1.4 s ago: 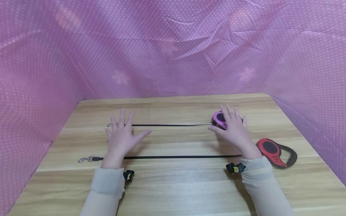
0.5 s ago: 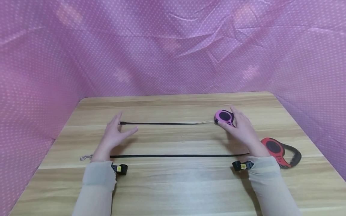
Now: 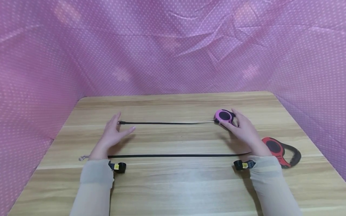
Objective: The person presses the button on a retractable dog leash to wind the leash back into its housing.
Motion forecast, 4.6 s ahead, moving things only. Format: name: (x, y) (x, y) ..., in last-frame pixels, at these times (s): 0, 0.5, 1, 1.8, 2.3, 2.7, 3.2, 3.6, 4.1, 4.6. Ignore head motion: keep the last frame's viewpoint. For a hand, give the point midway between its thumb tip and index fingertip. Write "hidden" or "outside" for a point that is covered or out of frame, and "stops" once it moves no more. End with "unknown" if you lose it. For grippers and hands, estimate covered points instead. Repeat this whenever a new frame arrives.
left hand: (125, 119) (129, 122) (129, 122) (116, 128) (115, 132) (115, 133) (119, 131) (116, 121) (108, 118) (103, 117)
right hand: (225, 114) (225, 118) (225, 123) (227, 127) (226, 131) (226, 132) (228, 125) (228, 124) (231, 121) (228, 122)

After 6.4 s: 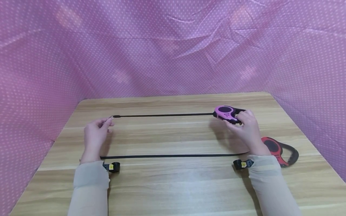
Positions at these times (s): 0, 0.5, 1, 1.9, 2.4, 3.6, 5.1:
pink retractable dog leash: (228, 113) (228, 113) (228, 113) (226, 114) (225, 114) (224, 114) (221, 116)
right hand: (228, 123) (228, 123) (228, 123) (226, 124) (226, 124) (225, 124) (221, 125)

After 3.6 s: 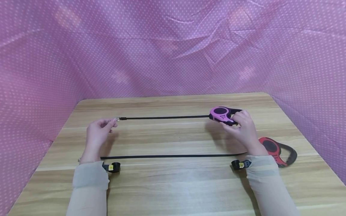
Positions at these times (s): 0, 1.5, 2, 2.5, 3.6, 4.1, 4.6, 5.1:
pink retractable dog leash: (223, 115) (220, 117) (218, 117) stops
left hand: (113, 119) (112, 118) (114, 119) (119, 119) (127, 121) (130, 122) (133, 123) (136, 123)
right hand: (224, 125) (220, 125) (219, 126) stops

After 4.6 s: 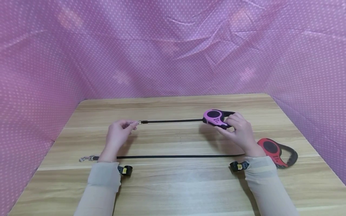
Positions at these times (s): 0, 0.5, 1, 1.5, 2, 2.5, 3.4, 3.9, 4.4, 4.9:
pink retractable dog leash: (217, 118) (217, 119) (216, 119) (215, 119) (213, 119) (212, 120) (209, 120) (207, 120) (207, 121) (204, 122)
left hand: (134, 123) (136, 124) (138, 124) (140, 124) (142, 124) (144, 125) (148, 127) (148, 127) (149, 127) (153, 128)
right hand: (217, 127) (217, 128) (217, 128) (216, 130) (214, 130) (213, 130) (210, 131) (209, 131) (208, 131) (206, 132)

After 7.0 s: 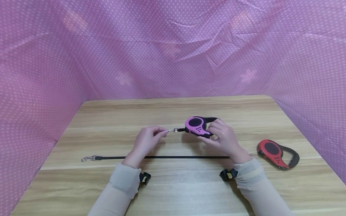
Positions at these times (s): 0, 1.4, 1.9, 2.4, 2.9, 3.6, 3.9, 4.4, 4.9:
left hand: (165, 131) (165, 130) (166, 127) (165, 130) (165, 135) (163, 131) (163, 128) (156, 131) (148, 135)
right hand: (201, 137) (198, 132) (196, 128) (196, 131) (196, 137) (199, 135) (203, 132) (209, 133) (214, 138)

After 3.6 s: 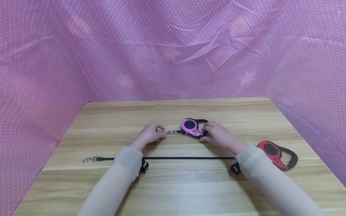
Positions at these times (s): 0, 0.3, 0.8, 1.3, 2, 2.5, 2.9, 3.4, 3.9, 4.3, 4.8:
left hand: (164, 132) (163, 129) (157, 132) (148, 136) (133, 143) (119, 146) (111, 146) (104, 150) (102, 154) (98, 156) (98, 159)
right hand: (198, 136) (202, 132) (208, 134) (213, 138) (228, 142) (246, 145) (260, 152) (274, 158) (277, 166) (279, 168) (278, 170)

